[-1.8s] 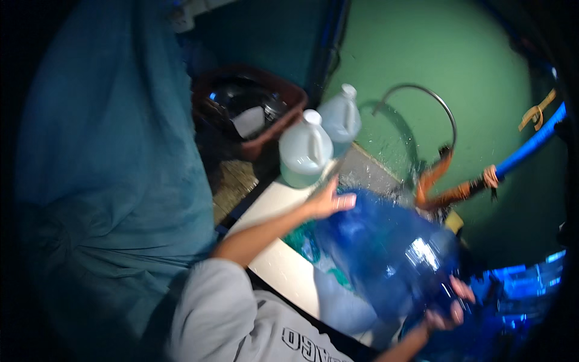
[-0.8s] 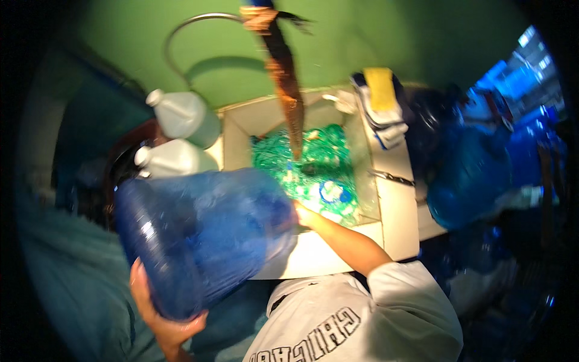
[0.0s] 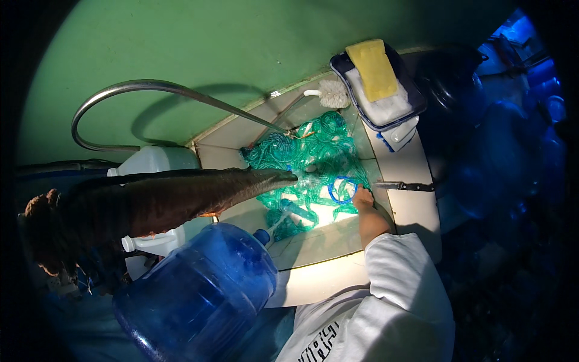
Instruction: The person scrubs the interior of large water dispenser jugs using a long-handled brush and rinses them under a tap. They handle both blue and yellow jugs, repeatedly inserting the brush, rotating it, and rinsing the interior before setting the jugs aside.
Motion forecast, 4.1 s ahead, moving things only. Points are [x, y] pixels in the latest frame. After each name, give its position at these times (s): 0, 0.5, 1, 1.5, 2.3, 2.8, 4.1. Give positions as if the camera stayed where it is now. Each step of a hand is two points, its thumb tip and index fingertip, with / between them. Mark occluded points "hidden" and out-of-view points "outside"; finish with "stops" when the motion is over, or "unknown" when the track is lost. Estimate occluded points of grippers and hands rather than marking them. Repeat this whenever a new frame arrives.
large blue water jug: [199, 291] [197, 298] [194, 303] [193, 305] [193, 301] [192, 298] outside
dark blue jug cap: hidden [304, 182] [308, 174] [310, 175] [308, 167] [306, 162] [309, 215]
left hand: outside/[154, 359] outside/[151, 352] outside/[154, 352] outside/[154, 352] outside/[153, 352] outside/[152, 352] outside/[142, 360]
right hand: [354, 193]/[361, 186] [306, 178]/[301, 167] [298, 173]/[296, 172] [304, 166]/[302, 166] [293, 174]/[297, 171] [300, 166]/[303, 160] [309, 207]/[303, 202]

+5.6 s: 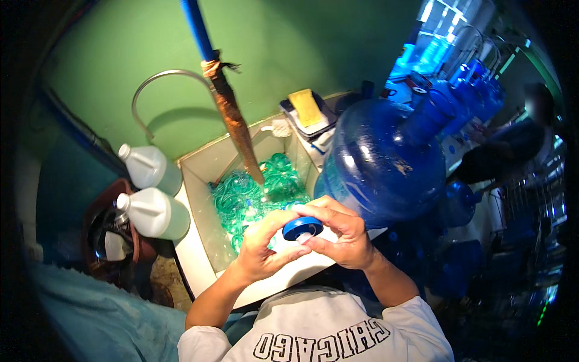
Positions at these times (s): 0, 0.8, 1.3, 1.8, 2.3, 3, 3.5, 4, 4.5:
large blue water jug: [385, 163] [385, 163] [385, 163] [385, 163] [379, 182] [380, 174] [378, 169] [377, 169] [407, 175]
dark blue jug cap: [302, 227] [285, 228] [275, 217] [439, 104] [416, 107] [401, 106] [403, 112] stops
large teal water jug: [407, 146] [407, 146] [407, 146] [407, 146] [407, 146] [407, 146] [402, 141] [448, 155] [450, 148]
left hand: [309, 252]/[300, 216] [292, 243]/[284, 223] [284, 224]/[281, 205] [420, 151]/[419, 78] [404, 152]/[396, 83] [383, 152]/[388, 98] [398, 163]/[387, 107] [399, 161]/[388, 122] [445, 156]/[439, 123]
right hand: [303, 242]/[296, 209] [289, 234]/[282, 213] [288, 218]/[275, 201] [444, 112]/[439, 86] [431, 130]/[434, 98] [403, 138]/[418, 103] [395, 107]/[417, 97] [468, 125]/[484, 132] [445, 158]/[449, 119]

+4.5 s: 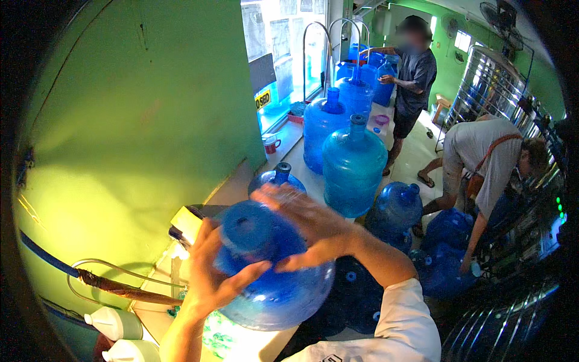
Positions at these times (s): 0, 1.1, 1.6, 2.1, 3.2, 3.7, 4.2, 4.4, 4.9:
large blue water jug: [274, 271] [268, 122] [282, 152] [287, 152] stops
dark blue jug cap: [247, 226] [282, 77] [288, 104] hidden hidden [284, 106] stops
white gallon jug of green soap: [134, 354] [134, 354] [134, 354] [134, 354] outside [185, 326] [210, 320] [208, 309] [201, 296]
white screw cap: [108, 355] [108, 355] [108, 355] [108, 355] [126, 359] hidden hidden hidden hidden
left hand: [267, 267]/[244, 230] [293, 318]/[289, 295] [288, 321]/[286, 298] [277, 316]/[268, 301] [126, 355]/[128, 349] [161, 346]/[155, 326] [184, 327]/[192, 323] [182, 336]/[192, 334] [150, 309]/[157, 317]
right hand: [292, 246]/[277, 193] [266, 94]/[287, 79] [280, 127]/[300, 113] [279, 176]/[273, 167] [148, 359]/[149, 356] [174, 335]/[169, 329] [182, 297]/[192, 299] [191, 262]/[197, 271] [192, 256]/[189, 266]

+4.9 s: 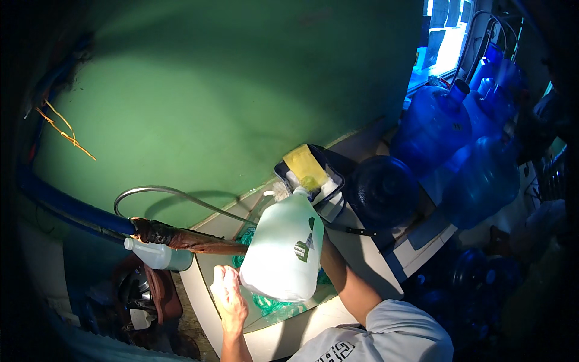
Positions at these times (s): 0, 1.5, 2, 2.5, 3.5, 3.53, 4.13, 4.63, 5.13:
white gallon jug of green soap: [283, 251] [307, 225] [243, 295] [178, 291] [173, 288] stops
large yellow water jug: hidden hidden hidden outside [495, 314] [497, 312] outside [229, 303] [250, 293]
black-handled knife: [353, 231] [353, 231] [353, 231] [353, 231] [353, 231] [353, 231] [353, 231] [353, 231] [273, 277]
printed plastic cap seal: hidden hidden hidden hidden hidden hidden hidden [243, 271] [254, 280]
light blue jug cap: hidden hidden hidden hidden hidden hidden hidden [244, 269] [256, 280]
left hand: [229, 271]/[233, 280] [242, 259]/[251, 263] [180, 281]/[179, 279] [145, 283]/[141, 283] [244, 301]/[241, 296] [254, 300]/[251, 294] outside [259, 285]/[247, 266] [246, 266]/[248, 271]
right hand: [296, 206]/[287, 216] [328, 188]/[315, 189] [218, 288]/[217, 281] [158, 295]/[157, 287] unknown

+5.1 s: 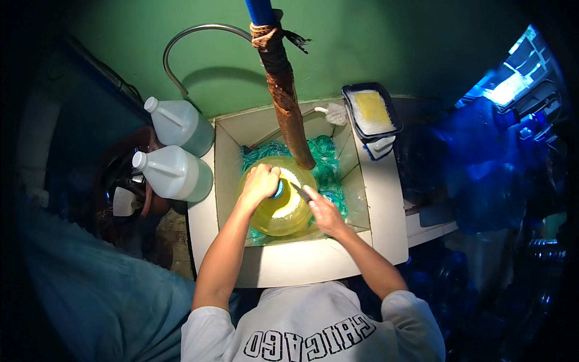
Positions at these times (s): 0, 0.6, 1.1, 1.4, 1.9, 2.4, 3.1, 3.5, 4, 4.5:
large yellow water jug: [280, 196] [282, 199] [283, 197] [278, 192] [267, 195] [281, 183] [285, 185] [287, 194] [269, 189] [277, 195]
black-handled knife: [300, 191] [347, 189] [381, 187] stops
printed plastic cap seal: [277, 188] [269, 197] [272, 189] [259, 173] [236, 118] hidden hidden hidden hidden hidden
light blue jug cap: [278, 189] [268, 199] [273, 192] [266, 184] [266, 184] [276, 184] [291, 184] [290, 189] [288, 196] [281, 194]
yellow sponge: [372, 109] [372, 109] [372, 109] [372, 109] [372, 109] [372, 109] [364, 117] [315, 178] [311, 180] hidden
left hand: [277, 169]/[272, 177] [266, 175]/[262, 183] [267, 169]/[264, 179] [241, 159]/[244, 170] [216, 104]/[212, 103] [267, 168]/[263, 155] [307, 185]/[292, 171] [314, 211]/[309, 189] [305, 197]/[293, 182] [294, 200]/[290, 178]
right hand: [316, 202]/[311, 187] [317, 217]/[304, 204] [321, 205]/[328, 178] [270, 201]/[278, 176] [274, 196]/[289, 170] [264, 185]/[278, 179] [353, 118]/[352, 108] [307, 191]/[304, 176] [303, 189]/[300, 179] [300, 179]/[298, 176]

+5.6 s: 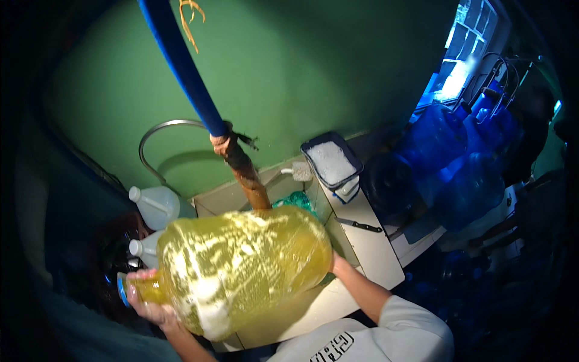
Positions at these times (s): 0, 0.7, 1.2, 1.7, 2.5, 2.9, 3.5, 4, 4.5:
large yellow water jug: [242, 267] [277, 246] [278, 248] [282, 244] [279, 245] [285, 246] [282, 246] [280, 229] [290, 244]
light blue jug cap: [123, 290] [261, 234] hidden hidden hidden hidden hidden hidden hidden
blue hose with brown cloth sleeve: [233, 156] [233, 156] [250, 140] [228, 140] [235, 148] [223, 150] [216, 153] [229, 149] [226, 152]
left hand: [131, 290]/[134, 275] [270, 227]/[256, 224] [279, 237]/[269, 221] [283, 239]/[273, 232] [288, 234]/[272, 223] [257, 232]/[248, 205] [261, 210]/[258, 205] [240, 185]/[228, 151] [260, 204]/[259, 195]
right hand: [321, 233]/[306, 235] [240, 214]/[247, 212] [245, 235]/[249, 214] [258, 234]/[265, 228] [267, 202]/[265, 200] [261, 248]/[270, 224] [251, 241]/[251, 230] [234, 190]/[238, 174] [246, 221]/[254, 203]

